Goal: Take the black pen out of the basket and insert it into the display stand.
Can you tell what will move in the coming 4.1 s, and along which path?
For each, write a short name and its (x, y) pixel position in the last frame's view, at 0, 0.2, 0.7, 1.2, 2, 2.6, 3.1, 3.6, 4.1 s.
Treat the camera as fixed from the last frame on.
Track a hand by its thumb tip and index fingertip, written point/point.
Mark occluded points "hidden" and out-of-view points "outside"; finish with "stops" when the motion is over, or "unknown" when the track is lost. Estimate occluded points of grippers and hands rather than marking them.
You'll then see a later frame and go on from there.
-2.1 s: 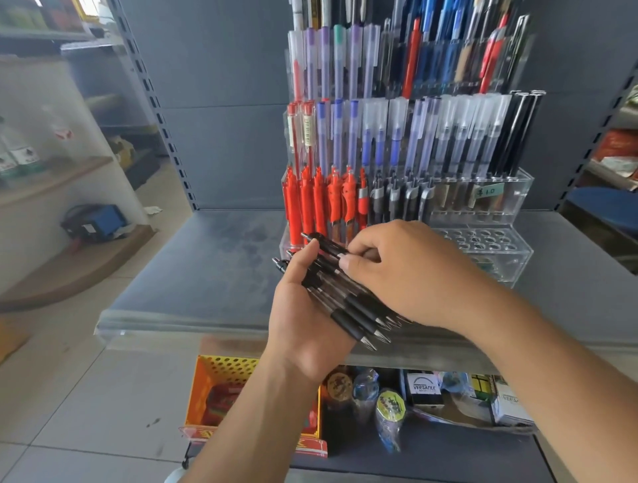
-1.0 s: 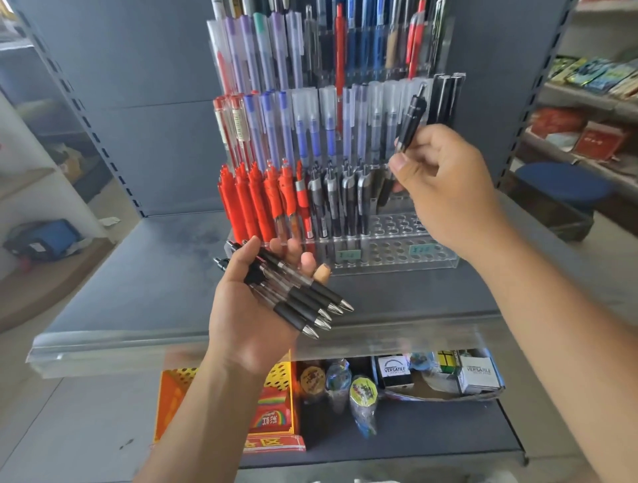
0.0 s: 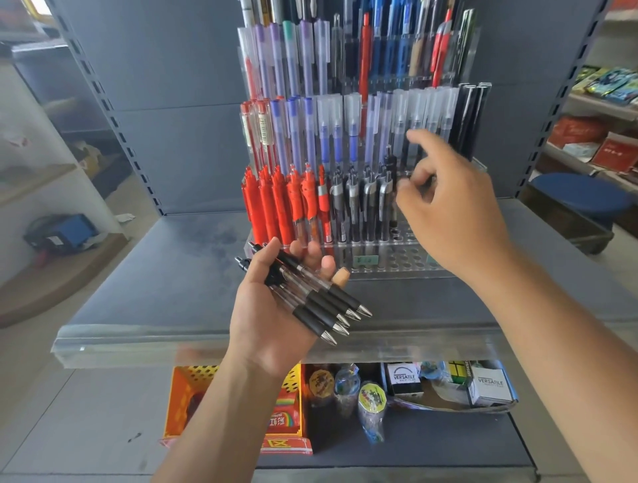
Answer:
black retractable pen: (323, 284) (321, 282) (287, 258) (303, 245) (414, 166) (396, 183) (397, 192) (398, 200) (398, 200)
black retractable pen: hidden hidden hidden hidden (310, 293) (312, 294) (310, 292) (262, 270) (272, 225)
left hand: (284, 240)/(305, 249) (271, 233)/(309, 234) (273, 240)/(303, 239) (275, 237)/(309, 240) (275, 238)/(316, 237) (274, 238)/(314, 236) (253, 231)/(314, 232) (214, 248)/(301, 241) (217, 247)/(301, 238)
right hand: (406, 179)/(406, 133) (359, 178)/(342, 161) (279, 258)/(284, 247) (303, 245)/(306, 241) (418, 148)/(410, 96) (400, 172)/(384, 140) (346, 177)/(328, 166) (258, 279)/(276, 282) (278, 234)/(288, 252)

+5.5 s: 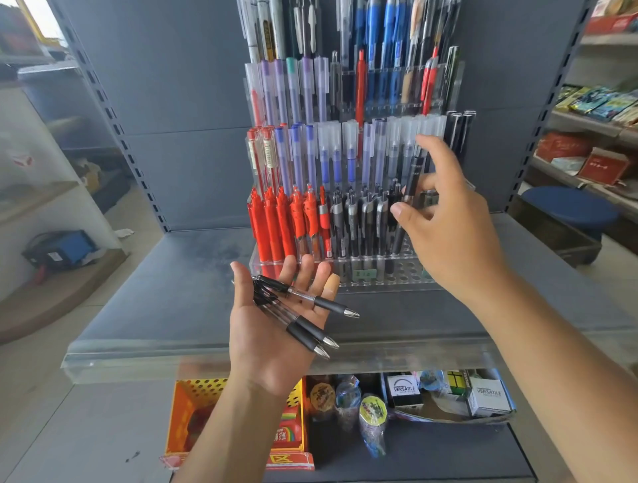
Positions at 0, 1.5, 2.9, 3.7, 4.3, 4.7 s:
black retractable pen: (409, 197) hidden (402, 216) stops
black retractable pen: (304, 296) (306, 296) (264, 280) (442, 176) (422, 181) (415, 194)
black retractable pen: (296, 319) (297, 319) hidden (282, 313) stops
black retractable pen: (288, 326) (288, 324) hidden (270, 319) stops
left hand: (240, 256)/(302, 253) (244, 256)/(304, 251) (223, 254)/(288, 246) (229, 256)/(279, 249) (234, 254)/(284, 248) (234, 254)/(283, 249)
right hand: (397, 202)/(415, 138) (371, 212)/(363, 183) (261, 279)/(266, 279) (445, 153)/(467, 73) (421, 172)/(434, 111) (412, 185)/(417, 132)

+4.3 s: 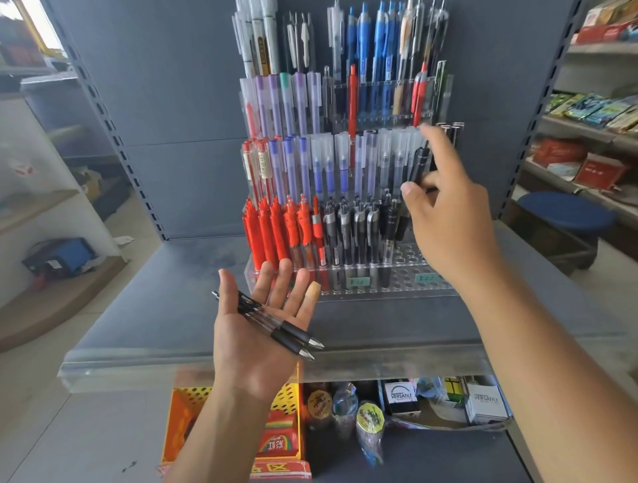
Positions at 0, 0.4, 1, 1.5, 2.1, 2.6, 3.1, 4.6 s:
black retractable pen: (412, 191) (405, 204) (401, 213) (398, 220) stops
black retractable pen: (279, 323) (278, 323) (278, 321) (244, 301) (239, 304) (243, 302) (270, 253) (414, 199)
black retractable pen: (267, 327) (267, 328) (268, 327) (240, 309) hidden hidden (272, 331) (271, 328)
left hand: (229, 263)/(278, 256) (229, 263)/(277, 257) (219, 263)/(278, 255) (205, 267)/(290, 261) (205, 271)/(280, 254) (223, 271)/(279, 253) (226, 274)/(277, 257) (228, 272)/(273, 259)
right hand: (411, 182)/(422, 124) (402, 195)/(406, 144) (381, 191)/(365, 166) (249, 289)/(247, 282) (258, 305)/(257, 287) (245, 302)/(254, 278) (270, 255)/(266, 261) (404, 194)/(423, 138)

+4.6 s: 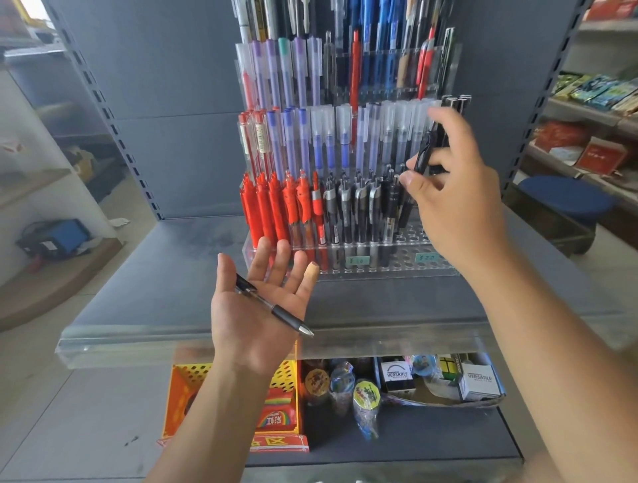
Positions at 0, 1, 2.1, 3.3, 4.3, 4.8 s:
black retractable pen: (418, 174) (399, 205) (399, 205) (399, 205) hidden hidden
black retractable pen: (270, 306) (270, 304) (357, 189) (409, 195) (411, 200) (411, 200)
left hand: (226, 249)/(272, 237) (222, 244)/(277, 234) (204, 259)/(271, 237) (220, 252)/(271, 235) (243, 244)/(276, 234) (261, 295)/(284, 295)
right hand: (407, 170)/(429, 109) (275, 231)/(263, 228) (347, 174)/(328, 98) (407, 186)/(411, 124) (423, 204)/(422, 154) (397, 303)/(375, 291)

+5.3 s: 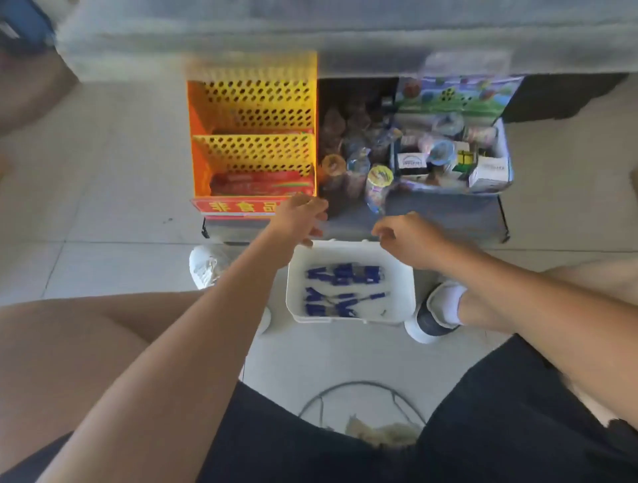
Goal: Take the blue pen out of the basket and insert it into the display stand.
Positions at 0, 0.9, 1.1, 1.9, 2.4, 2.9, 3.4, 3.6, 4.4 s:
bunch of blue pens: (345, 275) (345, 275) (328, 279) (336, 291) (322, 299) (330, 304) (327, 305) (326, 305) (338, 302)
left hand: (323, 202)/(327, 206) (313, 250)/(317, 258) (311, 246)/(316, 258) (304, 251)/(313, 264) (299, 248)/(309, 256) stops
right hand: (382, 232)/(373, 235) (346, 290)/(336, 267) (349, 288)/(342, 277) (349, 305)/(354, 278) (323, 315)/(333, 293) (310, 278)/(323, 284) (312, 324)/(328, 317) (312, 322)/(325, 315) (336, 316)/(334, 304)

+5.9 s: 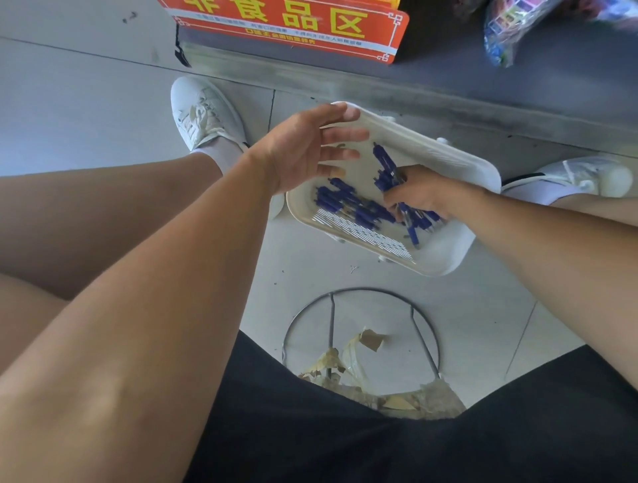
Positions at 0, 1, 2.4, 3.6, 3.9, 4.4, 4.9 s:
white plastic basket: (393, 189) (399, 200) (378, 243) stops
bunch of blue pens: (402, 195) (389, 205) (332, 146) (343, 143) (360, 182) (361, 185) (344, 136)
left hand: (347, 110)/(359, 124) (358, 116)/(371, 129) (321, 95)/(326, 104) (364, 122)/(376, 99) (386, 174)/(412, 154) (386, 177)/(410, 159) (362, 109)/(371, 102)
right hand: (385, 204)/(387, 200) (379, 223)/(381, 215) (395, 108)/(374, 125) (416, 92)/(401, 99) outside/(360, 23) (385, 16)/(370, 69) (422, 140)/(383, 145)

